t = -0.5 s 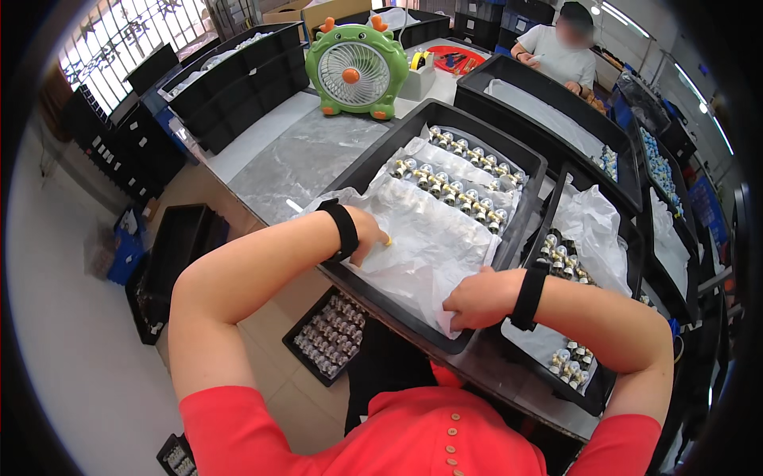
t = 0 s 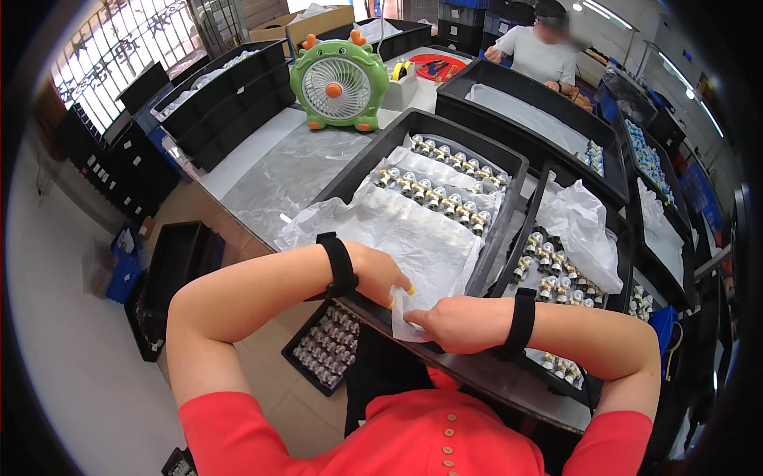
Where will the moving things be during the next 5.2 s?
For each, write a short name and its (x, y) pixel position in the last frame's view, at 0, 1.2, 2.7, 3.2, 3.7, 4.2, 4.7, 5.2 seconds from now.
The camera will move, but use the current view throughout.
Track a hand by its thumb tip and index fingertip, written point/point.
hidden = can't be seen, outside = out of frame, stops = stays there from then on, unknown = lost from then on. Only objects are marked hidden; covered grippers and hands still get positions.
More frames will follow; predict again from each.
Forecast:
small white and gold figurine with pale blue hair: hidden hidden (547, 275) (557, 257) (555, 256) (556, 260) (554, 259) (548, 266)
left hand: (383, 304)/(405, 290) (423, 337)/(426, 289) (557, 269)/(559, 264) (550, 260)/(553, 244) (552, 259)/(556, 240) (547, 255)/(551, 239) (546, 255)/(555, 238) (550, 260)/(546, 246)
right hand: (428, 338)/(412, 322) (552, 296)/(544, 275) (537, 306)/(543, 274) (552, 281)/(570, 233) (548, 279)/(572, 227) (547, 286)/(580, 224) (547, 285)/(578, 223) (539, 288)/(569, 229)

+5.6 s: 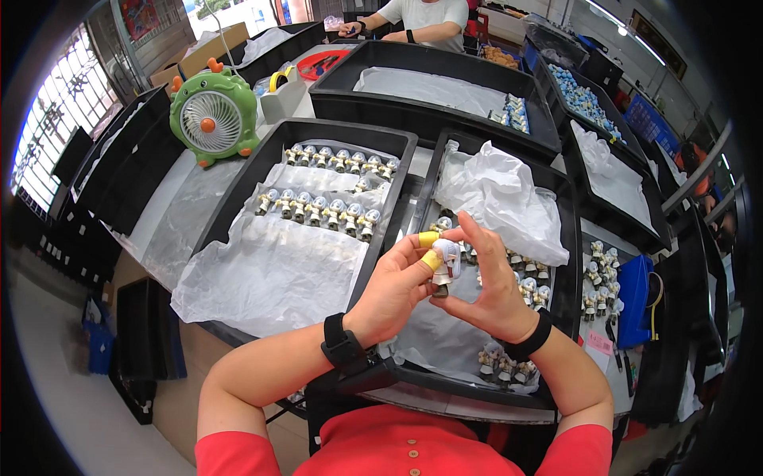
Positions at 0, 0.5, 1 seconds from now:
left hand: (434, 250)/(444, 238) (427, 240)/(459, 246) (425, 241)/(461, 244)

